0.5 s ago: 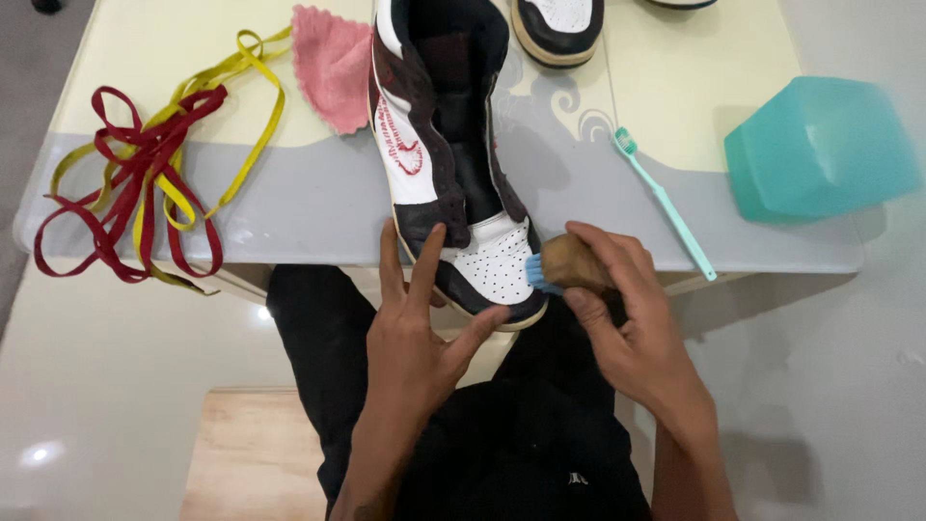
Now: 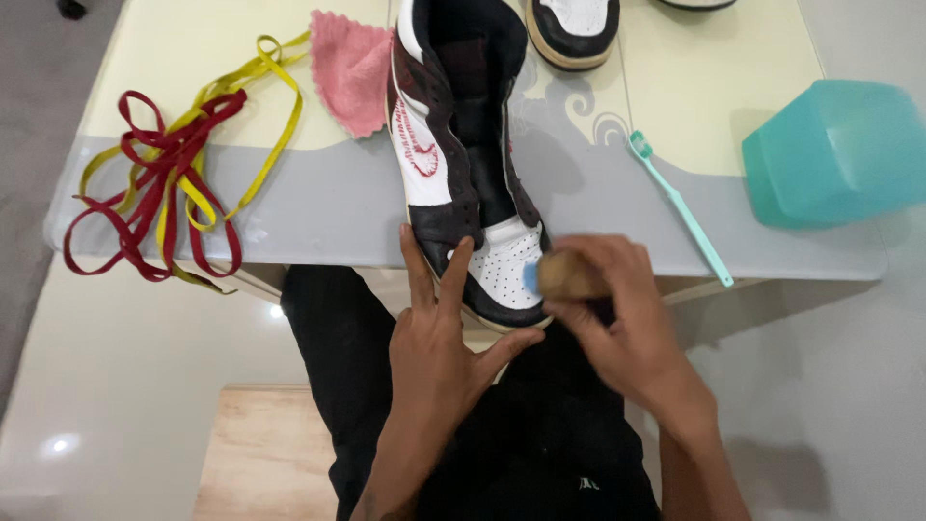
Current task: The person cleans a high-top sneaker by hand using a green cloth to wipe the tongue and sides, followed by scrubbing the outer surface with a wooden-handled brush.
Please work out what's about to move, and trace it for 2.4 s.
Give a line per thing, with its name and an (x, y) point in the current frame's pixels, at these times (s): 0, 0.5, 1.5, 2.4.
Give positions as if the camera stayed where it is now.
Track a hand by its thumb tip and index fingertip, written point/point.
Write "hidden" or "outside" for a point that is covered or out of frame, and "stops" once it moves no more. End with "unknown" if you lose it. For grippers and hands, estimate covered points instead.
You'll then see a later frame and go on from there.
wooden brush with blue bristles: (566, 275) (547, 289) (543, 257) (524, 258)
left hand: (539, 333)/(467, 243) (493, 334)/(447, 251) (472, 307)/(443, 250) (470, 311)/(441, 249)
right hand: (547, 304)/(556, 248) (536, 319)/(531, 259) (543, 283)/(542, 213) (523, 280)/(518, 223)

